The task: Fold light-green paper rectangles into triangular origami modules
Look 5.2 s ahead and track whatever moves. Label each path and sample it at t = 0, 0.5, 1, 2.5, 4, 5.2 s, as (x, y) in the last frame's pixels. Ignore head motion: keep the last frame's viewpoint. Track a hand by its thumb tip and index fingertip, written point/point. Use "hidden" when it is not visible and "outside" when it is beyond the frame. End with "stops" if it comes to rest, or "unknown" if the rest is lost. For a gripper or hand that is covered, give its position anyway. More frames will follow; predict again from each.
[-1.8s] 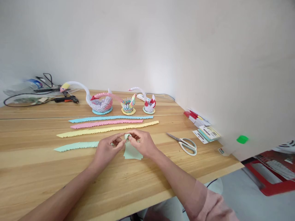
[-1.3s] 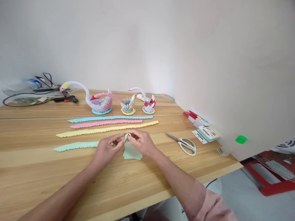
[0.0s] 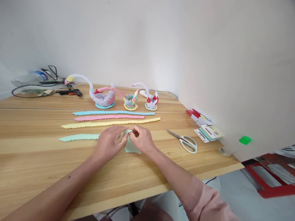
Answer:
left hand: (126, 134)/(129, 129) (124, 134)/(131, 122) (124, 130)/(123, 117) (127, 134)/(129, 121) (125, 132)/(123, 137) (124, 131)/(123, 138)
right hand: (132, 133)/(129, 135) (131, 134)/(129, 135) (131, 128)/(127, 133) (131, 132)/(129, 128) (127, 134)/(125, 127) (129, 132)/(124, 128)

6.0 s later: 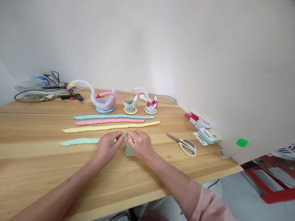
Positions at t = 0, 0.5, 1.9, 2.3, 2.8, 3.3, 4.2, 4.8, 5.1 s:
left hand: (125, 136)/(126, 140) (125, 133)/(124, 141) (124, 135)/(123, 141) (124, 136)/(121, 143) (124, 134)/(124, 137) (124, 134)/(123, 138) (125, 138)/(124, 143) (129, 136)/(128, 140) (126, 134)/(126, 141)

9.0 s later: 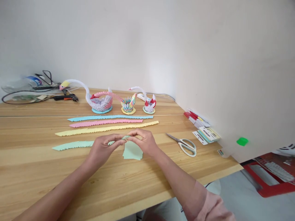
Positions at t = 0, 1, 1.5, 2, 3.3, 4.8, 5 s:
small folded light-green paper piece: (125, 138) (126, 139) (125, 139) (125, 138) (126, 142) (127, 141) (128, 143)
left hand: (125, 141)/(125, 141) (126, 141)/(124, 143) (123, 138)/(122, 142) (125, 140)/(123, 142) (125, 142)/(126, 145) (125, 143)/(124, 147) (126, 145)/(127, 147)
right hand: (128, 138)/(126, 136) (129, 139)/(127, 141) (131, 138)/(128, 139) (130, 137)/(128, 140) (130, 143)/(129, 145) stops

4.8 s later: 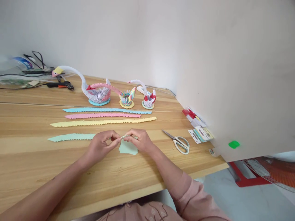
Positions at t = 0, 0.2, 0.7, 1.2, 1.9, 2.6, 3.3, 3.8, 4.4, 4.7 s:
left hand: (121, 139)/(120, 143) (122, 142)/(123, 143) (122, 141)/(121, 144) (121, 140)/(120, 143) (121, 137)/(120, 141) (118, 133)/(119, 136) (118, 135)/(118, 141) (118, 135)/(117, 141) (119, 135)/(118, 141) (120, 135)/(120, 141)

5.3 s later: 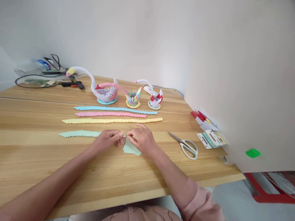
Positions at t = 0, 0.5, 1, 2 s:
light-green strip of nested origami modules: (89, 133) (89, 133) (97, 135) (98, 136)
left hand: (125, 134)/(123, 142) (116, 137)/(117, 135) (116, 137)/(118, 137) (117, 138)/(118, 139)

